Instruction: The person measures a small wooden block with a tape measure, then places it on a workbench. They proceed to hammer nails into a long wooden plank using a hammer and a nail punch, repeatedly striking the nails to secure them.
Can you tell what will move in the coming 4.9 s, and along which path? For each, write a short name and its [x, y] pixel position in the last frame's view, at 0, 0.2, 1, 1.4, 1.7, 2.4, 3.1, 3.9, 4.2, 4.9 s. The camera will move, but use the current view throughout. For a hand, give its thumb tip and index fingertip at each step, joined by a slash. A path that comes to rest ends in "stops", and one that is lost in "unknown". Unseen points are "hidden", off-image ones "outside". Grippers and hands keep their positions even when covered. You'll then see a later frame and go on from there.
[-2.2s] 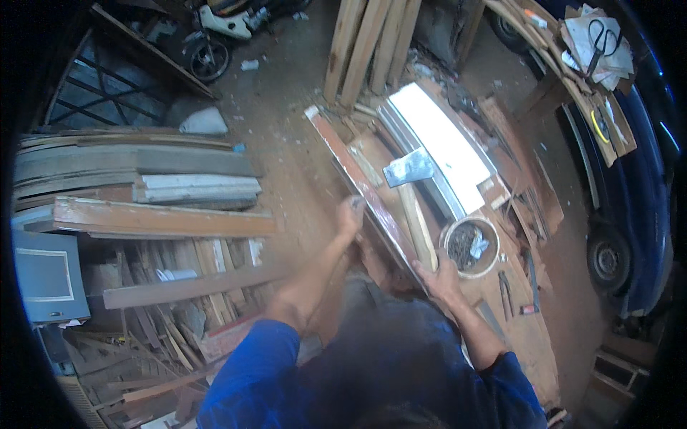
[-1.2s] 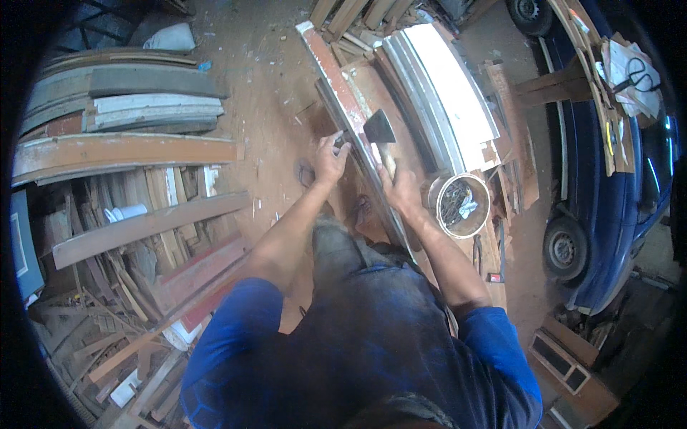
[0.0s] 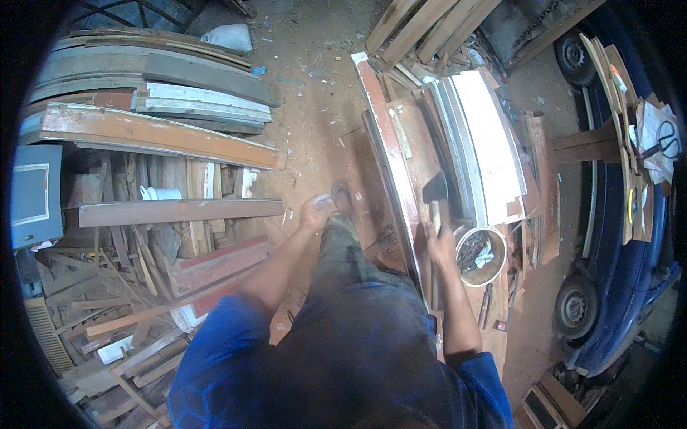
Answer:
wooden-handled hatchet: [435, 209] [428, 179] hidden hidden hidden [418, 148] [426, 171] [401, 152] [416, 159] [435, 183]
long reddish slotted plank: [401, 193] [401, 193] hidden hidden hidden [387, 139] [401, 201] [400, 194] stops
small metal nail punch: [324, 201] [286, 202] hidden hidden hidden [289, 116] [386, 150] [341, 175] [348, 168] hidden
left hand: [332, 200]/[330, 197] [293, 199]/[293, 200] [312, 97]/[308, 98] [321, 101]/[318, 97] [316, 99]/[313, 98] [295, 118]/[296, 116] [393, 153]/[386, 147] [351, 177]/[345, 168] [356, 169]/[354, 164] [395, 156]/[393, 154]
right hand: [430, 223]/[439, 221] [425, 194]/[436, 192] [385, 144]/[411, 126] [383, 151]/[407, 129] [388, 152]/[411, 130] [387, 110]/[405, 110] [422, 188]/[434, 188] [400, 168]/[415, 169] [413, 174]/[428, 170] [431, 200]/[438, 195]

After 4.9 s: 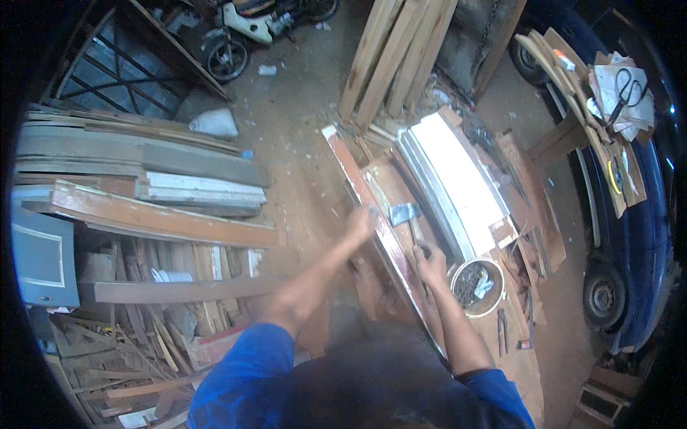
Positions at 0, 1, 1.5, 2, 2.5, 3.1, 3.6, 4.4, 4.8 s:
wooden-handled hatchet: [414, 232] [426, 239] [412, 230] [413, 230] [380, 242] [382, 242] [388, 246] [390, 246] [394, 252]
long reddish slotted plank: [393, 249] [408, 264] [397, 257] [393, 252] [402, 268] [401, 267] [403, 271] stops
small metal nail punch: hidden [352, 241] [370, 217] [340, 197] [365, 216] [366, 210] stops
left hand: [377, 216]/[375, 215] [360, 242]/[359, 239] [369, 219]/[368, 213] [345, 201]/[342, 195] [368, 220]/[368, 215] [368, 213]/[372, 208] stops
right hand: [416, 248]/[423, 242] [427, 273]/[430, 266] [411, 245]/[419, 235] [404, 247]/[414, 243] [368, 241]/[382, 241] [371, 237]/[386, 239] [378, 241]/[392, 244] [379, 240]/[392, 244] [382, 243]/[390, 249]

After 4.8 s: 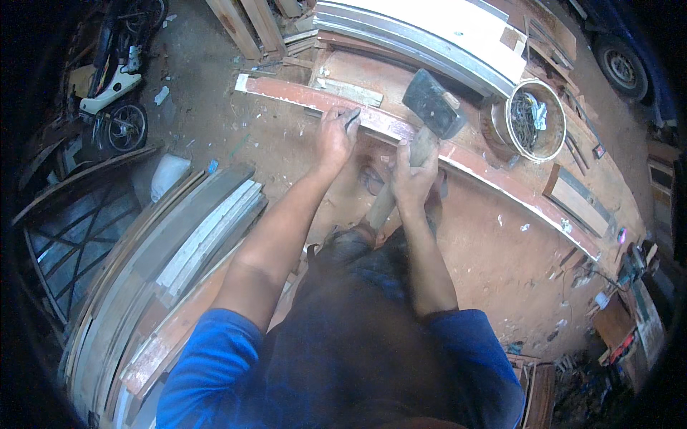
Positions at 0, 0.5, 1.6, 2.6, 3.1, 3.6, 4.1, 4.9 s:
wooden-handled hatchet: [423, 143] [404, 142] [417, 136] [402, 142] [392, 146] [398, 152] [414, 156] [481, 123]
left hand: [357, 122]/[357, 112] [360, 120]/[358, 110] [359, 124]/[358, 114] [362, 124]/[362, 114] [363, 125]/[361, 115] [362, 126]/[360, 118] [357, 121]/[348, 115] [420, 136]/[416, 132]
right hand: [401, 142]/[413, 139] [389, 145]/[399, 134] [397, 139]/[407, 130] [388, 145]/[393, 140] [384, 151]/[389, 145] [383, 157]/[388, 151] [400, 162]/[405, 155] [496, 144]/[491, 122]

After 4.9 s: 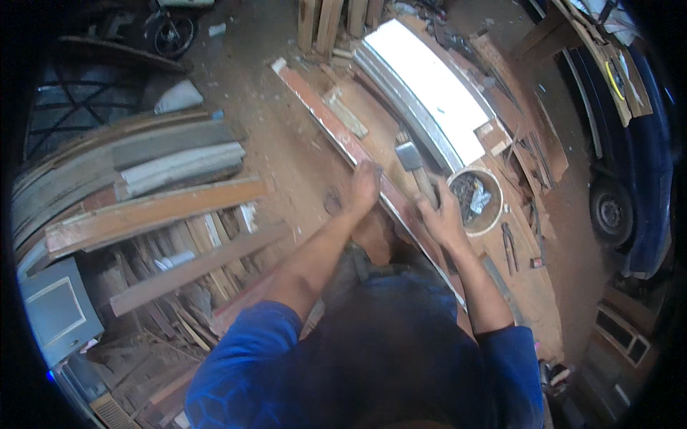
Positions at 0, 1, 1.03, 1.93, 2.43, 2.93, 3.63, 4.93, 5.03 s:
wooden-handled hatchet: [421, 180] [398, 194] [396, 193] [394, 149] stops
long reddish slotted plank: [395, 202] [398, 191] [397, 190] [373, 197] [373, 197] [373, 197] [386, 206] [386, 215] [389, 216]
small metal nail punch: hidden [352, 183] [350, 183] [392, 198] [362, 202] [330, 197] hidden hidden hidden
left hand: [377, 173]/[376, 169] [354, 185]/[352, 176] [353, 186]/[352, 176] [398, 199]/[395, 192] [378, 202]/[371, 186] [343, 198]/[337, 191] [368, 156]/[347, 164] [382, 212]/[383, 211] [381, 212]/[385, 212]
right hand: [417, 195]/[426, 181] [393, 200]/[400, 190] [394, 199]/[401, 189] [406, 194]/[397, 195] [494, 219]/[495, 212] [420, 188]/[420, 183] [402, 238]/[422, 214] [463, 333]/[481, 305] [467, 331]/[491, 308]

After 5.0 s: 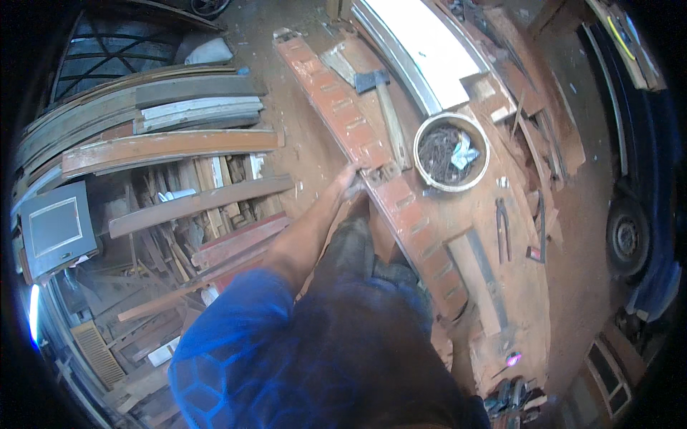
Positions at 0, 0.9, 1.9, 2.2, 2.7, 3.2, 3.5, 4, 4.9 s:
long reddish slotted plank: [381, 174] [391, 181] [405, 164] [409, 171] [420, 181] [422, 174] stops
metal pincers: [502, 228] [503, 225] [331, 82] [317, 73] [312, 71] [341, 104] [318, 112] [331, 113] [362, 152]
left hand: [366, 162]/[373, 164] [361, 182]/[358, 180] [360, 108]/[360, 117] [357, 103]/[359, 101] [366, 113]/[360, 117] [332, 99]/[337, 104] [326, 113]/[335, 120] [323, 113]/[329, 116] [365, 134]/[377, 138]
right hand: [440, 316]/[472, 296] [496, 244]/[510, 238] [356, 104]/[360, 98] [339, 89]/[349, 90] [331, 87]/[341, 91] [360, 126]/[367, 118] [337, 140]/[349, 128] [351, 137]/[362, 137] [386, 190]/[394, 172]

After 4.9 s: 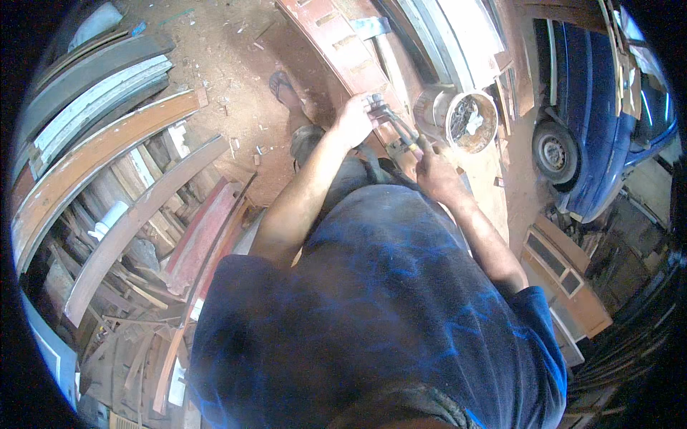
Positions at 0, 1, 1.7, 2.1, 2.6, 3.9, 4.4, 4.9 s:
metal pincers: [404, 129] [400, 139] [411, 155] [405, 151] [425, 188] [455, 224] [458, 227] [444, 223]
left hand: [364, 92]/[379, 96] [341, 91]/[352, 94] [385, 117]/[399, 123] [375, 105]/[391, 112] [332, 122]/[344, 130] [478, 130]/[475, 117] [507, 122]/[505, 110] [402, 155]/[390, 157]
right hand: [420, 161]/[421, 140] [419, 154]/[424, 152] [425, 184]/[435, 164] [415, 175]/[433, 152] [429, 215]/[446, 190] [448, 243]/[464, 229] [452, 243]/[466, 230] [451, 244]/[446, 232]

